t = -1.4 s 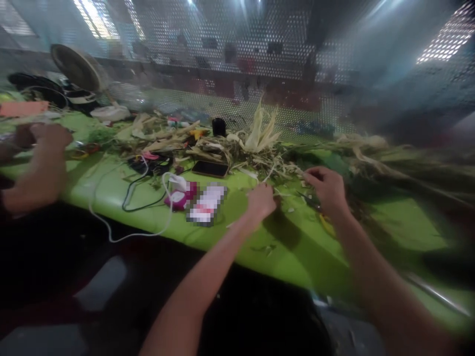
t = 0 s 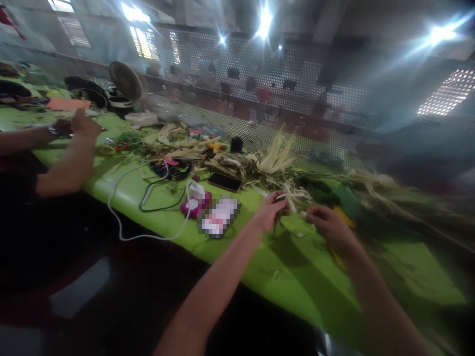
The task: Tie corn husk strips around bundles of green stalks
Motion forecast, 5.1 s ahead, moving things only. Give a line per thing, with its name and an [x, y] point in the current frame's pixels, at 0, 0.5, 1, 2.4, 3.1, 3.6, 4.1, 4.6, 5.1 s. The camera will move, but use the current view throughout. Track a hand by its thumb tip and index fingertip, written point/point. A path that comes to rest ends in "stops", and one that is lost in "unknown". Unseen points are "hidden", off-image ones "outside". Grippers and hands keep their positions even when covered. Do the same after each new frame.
left hand: [291, 200]/[286, 195] [292, 202]/[287, 196] [295, 204]/[295, 199] [298, 208]/[294, 203] [298, 206]/[295, 204] stops
right hand: [304, 216]/[305, 216] [310, 206]/[312, 208] [305, 204]/[307, 205] [300, 201]/[302, 203] [298, 201]/[300, 205] stops

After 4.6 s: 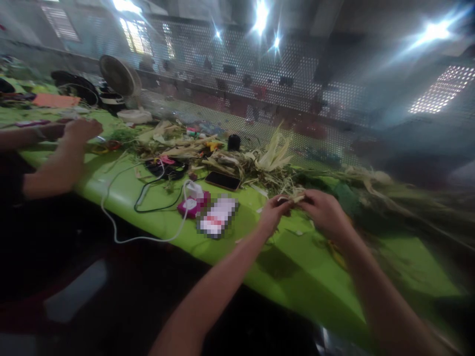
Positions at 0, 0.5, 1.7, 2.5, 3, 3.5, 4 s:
pale corn husk strip: [295, 199] [295, 198] [298, 202] [293, 200] [294, 200] [297, 199] [306, 195]
right hand: [298, 202]/[297, 205] [299, 201]/[298, 205] [302, 203]/[305, 201] [295, 202]/[296, 205] [297, 200]/[296, 201] [302, 198]/[300, 198] [314, 189]/[314, 191]

